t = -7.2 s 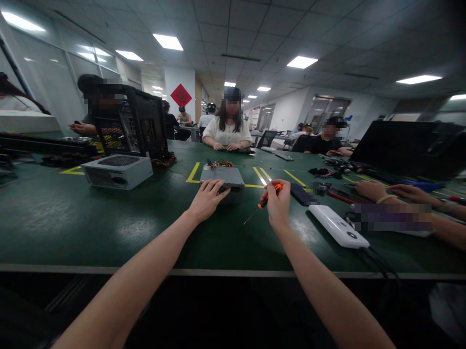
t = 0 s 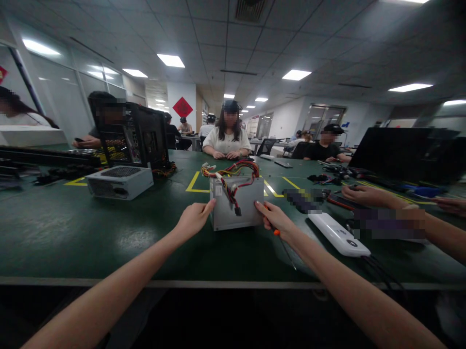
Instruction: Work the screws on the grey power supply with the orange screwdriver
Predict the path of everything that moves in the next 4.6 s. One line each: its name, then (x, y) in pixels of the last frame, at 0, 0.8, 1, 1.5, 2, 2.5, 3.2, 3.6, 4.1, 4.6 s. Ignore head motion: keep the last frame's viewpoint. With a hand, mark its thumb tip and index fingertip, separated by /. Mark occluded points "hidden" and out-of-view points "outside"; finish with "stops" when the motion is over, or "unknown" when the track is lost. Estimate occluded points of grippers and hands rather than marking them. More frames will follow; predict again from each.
grey power supply with coloured cables: (237, 202) (223, 193) stops
orange screwdriver: (277, 234) (251, 207) (246, 206) (254, 211) (256, 216) (259, 208) (255, 196) stops
right hand: (255, 202)/(255, 207) (240, 186)/(239, 189) (238, 184)/(238, 187) (243, 186)/(242, 192) (247, 193)/(247, 194) (259, 188)/(261, 188) (250, 185)/(252, 192) (247, 186)/(251, 194) stops

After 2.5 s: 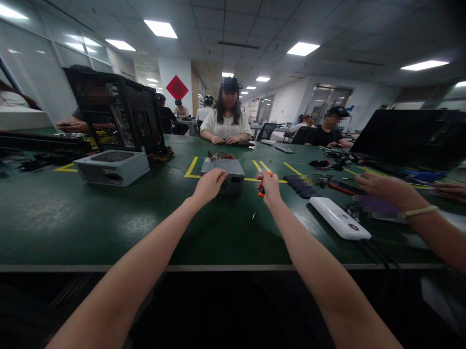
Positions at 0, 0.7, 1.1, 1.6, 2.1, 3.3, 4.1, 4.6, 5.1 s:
orange screwdriver: (261, 193) (258, 180) (257, 179) (255, 180) (254, 180) (249, 180) (240, 186) (233, 192) (233, 192)
left hand: (225, 178)/(226, 179) (220, 196)/(223, 195) (224, 199)/(226, 200) (224, 198)/(224, 199) (221, 195)/(226, 192) (232, 197)/(230, 197) (229, 199)/(228, 197) (226, 196)/(226, 193) (225, 196)/(226, 194)
right hand: (261, 172)/(263, 172) (253, 169)/(255, 176) (250, 170)/(254, 178) (247, 172)/(254, 180) (248, 171)/(254, 179) (249, 172)/(251, 173) (234, 188)/(235, 188) (228, 195)/(227, 195) (228, 194)/(228, 193)

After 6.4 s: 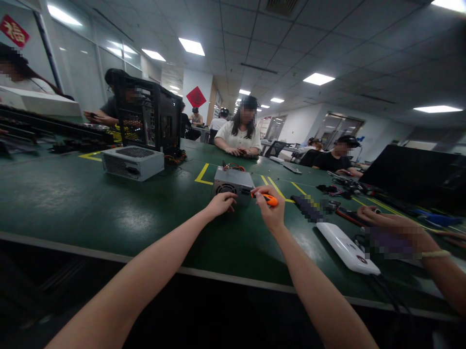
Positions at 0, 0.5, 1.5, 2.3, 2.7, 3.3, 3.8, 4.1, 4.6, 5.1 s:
orange screwdriver: (259, 197) (261, 198) (261, 199) (258, 199) (265, 197) (264, 198) (262, 199) (261, 200) (255, 203) (246, 216)
right hand: (259, 194)/(257, 197) (260, 193)/(255, 197) (262, 190)/(257, 197) (257, 192)/(253, 198) (265, 190)/(260, 194) (260, 194)/(256, 197) (257, 194)/(253, 198) (256, 194)/(253, 198) (249, 200)/(247, 202) (241, 217)/(242, 212)

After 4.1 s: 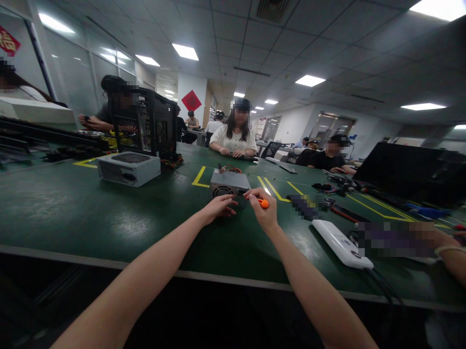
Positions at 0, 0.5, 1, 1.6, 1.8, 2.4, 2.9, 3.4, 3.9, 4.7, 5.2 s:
orange screwdriver: (256, 201) (250, 204) (242, 217) (244, 217) (245, 221) (246, 219) (243, 221) (245, 214) (245, 207) (246, 211) (245, 220)
right hand: (250, 196)/(247, 199) (244, 201)/(242, 203) (237, 218)/(238, 213) (237, 218)/(238, 214) (236, 220)/(238, 219) (238, 216)/(241, 216) (234, 219)/(237, 219) (240, 214)/(241, 211) (245, 211)/(240, 206) (243, 214)/(242, 206) (239, 218)/(240, 217)

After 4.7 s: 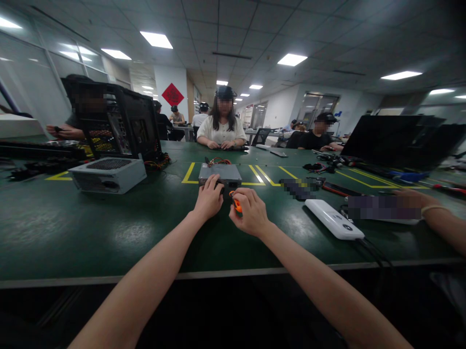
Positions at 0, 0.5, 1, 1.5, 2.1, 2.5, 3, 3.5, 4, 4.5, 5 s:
orange screwdriver: (236, 203) (236, 212) (237, 213) (236, 210) (238, 209) (238, 203) (237, 198) (238, 195) stops
right hand: (232, 206)/(231, 199) (230, 211)/(231, 210) (228, 211)/(231, 210) (228, 210)/(229, 207) (229, 208)/(233, 208) (234, 203)/(237, 199) (234, 203)/(233, 197) (238, 199)/(235, 193) stops

